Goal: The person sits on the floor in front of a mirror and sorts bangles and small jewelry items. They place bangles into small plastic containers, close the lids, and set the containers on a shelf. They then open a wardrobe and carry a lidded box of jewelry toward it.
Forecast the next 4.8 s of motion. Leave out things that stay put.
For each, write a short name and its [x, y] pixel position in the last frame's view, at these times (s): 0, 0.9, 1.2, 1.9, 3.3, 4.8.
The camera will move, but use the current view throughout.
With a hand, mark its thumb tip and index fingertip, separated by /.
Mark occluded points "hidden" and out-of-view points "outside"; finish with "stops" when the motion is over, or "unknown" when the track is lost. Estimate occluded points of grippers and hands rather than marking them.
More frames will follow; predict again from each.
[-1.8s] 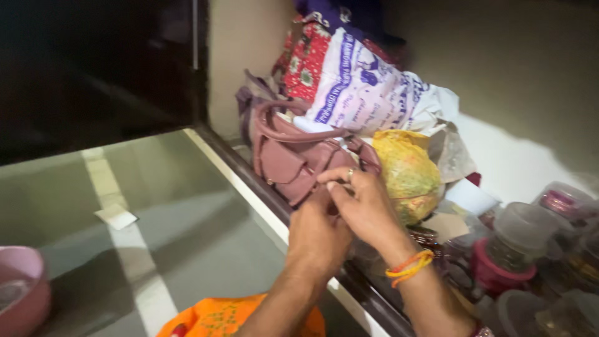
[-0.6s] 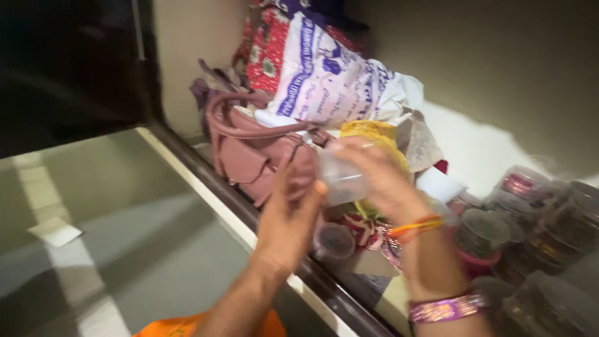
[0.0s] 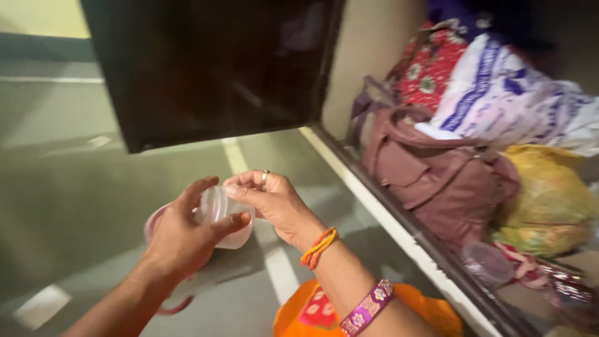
clear round plastic container with hinged lid: [226, 217] [180, 233] [185, 245] [188, 220] [454, 226] [475, 248]
stack of red and green bangles: [569, 285] [569, 285] [569, 285] [569, 285] [569, 285] [573, 205]
left hand: [246, 219]/[213, 184] [197, 235]/[181, 210] [190, 228]/[193, 219] [128, 215]/[138, 230] [421, 206]/[425, 214] [443, 213]/[457, 224]
right hand: [233, 191]/[229, 187] [192, 270]/[188, 212] [176, 283]/[186, 221] [197, 225]/[220, 189] [506, 213]/[502, 209] [563, 201]/[555, 201]

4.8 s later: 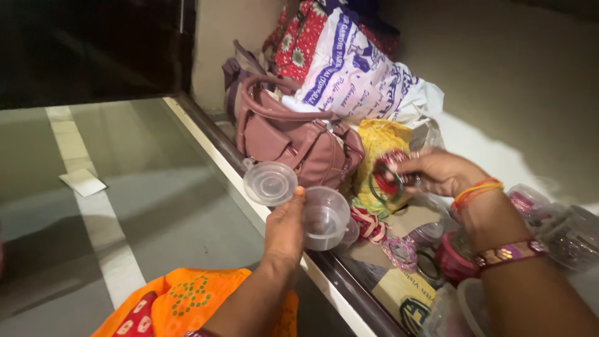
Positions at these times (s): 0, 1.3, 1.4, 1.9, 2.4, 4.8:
clear round plastic container with hinged lid: [323, 218] outside outside outside stops
stack of red and green bangles: [395, 171] outside outside outside outside outside
left hand: [297, 187]/[312, 196] outside outside outside outside outside
right hand: [394, 168]/[390, 168] outside outside outside outside outside

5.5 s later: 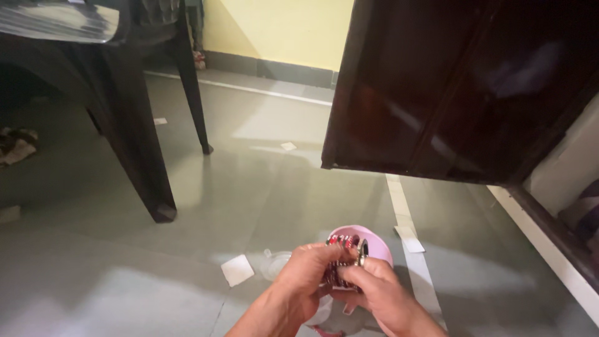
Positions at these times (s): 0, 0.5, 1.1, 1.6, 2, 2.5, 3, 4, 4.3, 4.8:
clear round plastic container with hinged lid: [316, 307] [316, 307] [316, 307] [316, 307] [316, 307] [316, 307] [332, 303] [352, 293] [347, 274] [364, 263]
stack of red and green bangles: [341, 258] [339, 257] [316, 255] [299, 230] [293, 233] [293, 261] [308, 270] [341, 253] [338, 269] [353, 257]
dark green bangle: [362, 256] [365, 255] [359, 254] [343, 259] [328, 331] outside outside stops
left hand: [343, 253]/[349, 256] [345, 249]/[349, 252] [321, 237]/[329, 241] [312, 230]/[318, 235] [311, 250]/[304, 248] [303, 280]/[305, 279] [318, 289]/[316, 290] [352, 273]/[339, 273] [369, 287]/[341, 296] [380, 271]/[353, 282]
right hand: [346, 271]/[334, 275] [347, 268]/[333, 273] [359, 257]/[346, 259] [350, 262]/[337, 269] outside outside [333, 314]/[339, 294] [370, 252]/[329, 254] [366, 253]/[326, 257] [386, 243]/[338, 246]

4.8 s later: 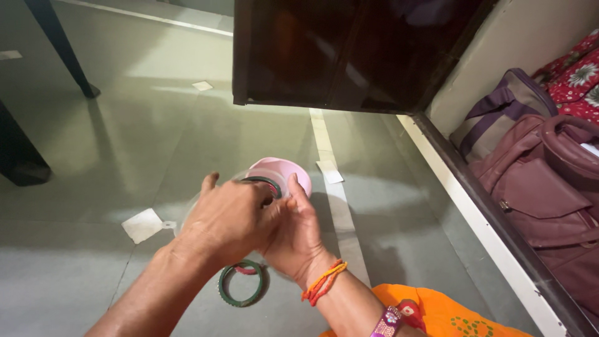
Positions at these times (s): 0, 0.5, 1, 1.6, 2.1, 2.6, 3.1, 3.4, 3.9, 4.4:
clear round plastic container with hinged lid: [264, 190] [267, 189] [283, 182] [274, 182] [282, 181] [276, 187] [266, 189] [267, 184] [268, 185] [262, 193]
stack of red and green bangles: [262, 189] [265, 186] [283, 178] [275, 184] [286, 189] [281, 193] hidden hidden hidden hidden
left hand: [289, 199]/[264, 214] [204, 146]/[217, 170] [194, 156]/[195, 184] [272, 180]/[260, 151] [278, 188]/[271, 159] [270, 187]/[260, 167] [283, 191]/[264, 149] [283, 189]/[258, 143] [290, 202]/[259, 142] [279, 214]/[248, 160]
right hand: [296, 171]/[248, 181] [309, 162]/[259, 171] [324, 161]/[268, 165] [297, 168]/[254, 170] [304, 162]/[274, 162] [292, 165]/[268, 173] [285, 172]/[260, 167] [293, 164]/[258, 166] [285, 164]/[261, 163] [271, 182]/[252, 180]

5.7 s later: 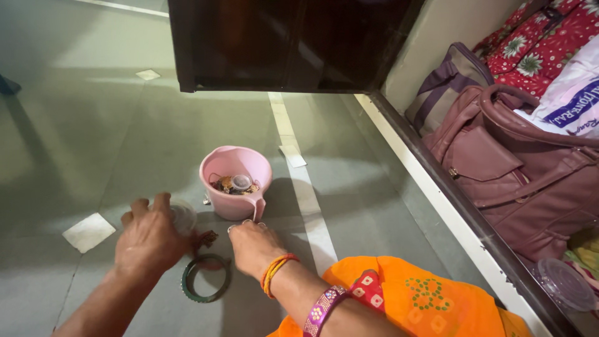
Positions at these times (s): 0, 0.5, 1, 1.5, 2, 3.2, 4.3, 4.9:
clear round plastic container with hinged lid: [177, 222] [168, 222] [158, 223] stops
clear plastic container of dark green bangles: hidden hidden outside outside outside outside outside [217, 202]
left hand: [203, 240]/[166, 199] [224, 183]/[207, 154] [395, 191]/[377, 155] outside outside outside [463, 193]/[464, 98] [227, 231]/[205, 167]
right hand: [246, 247]/[240, 244] [234, 208]/[242, 196] [405, 180]/[406, 161] outside outside outside [454, 176]/[446, 107] [201, 222]/[223, 172]

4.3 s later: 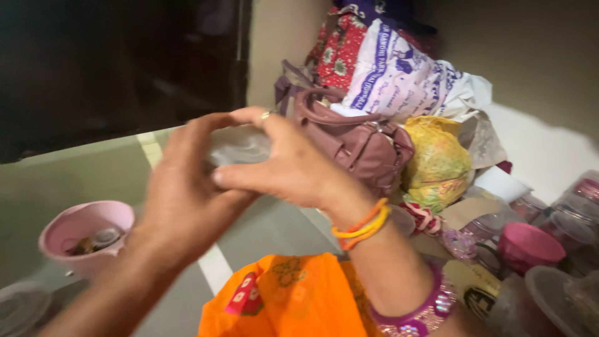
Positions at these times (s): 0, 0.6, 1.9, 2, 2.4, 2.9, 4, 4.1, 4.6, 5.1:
clear plastic container of dark green bangles: [238, 153] [17, 268] outside outside outside outside outside outside [7, 261] [42, 258]
left hand: [256, 184]/[228, 116] [78, 291]/[33, 237] [69, 263]/[15, 231] [72, 266]/[16, 233] [58, 260]/[32, 232] [56, 261]/[63, 239] outside outside outside outside
right hand: [221, 176]/[222, 125] [28, 295]/[58, 235] [90, 241]/[94, 249] [93, 242]/[101, 245] [82, 246]/[79, 231] [75, 250]/[53, 263] outside/[7, 255] outside/[5, 283] [49, 269]/[90, 244] [70, 252]/[107, 233]

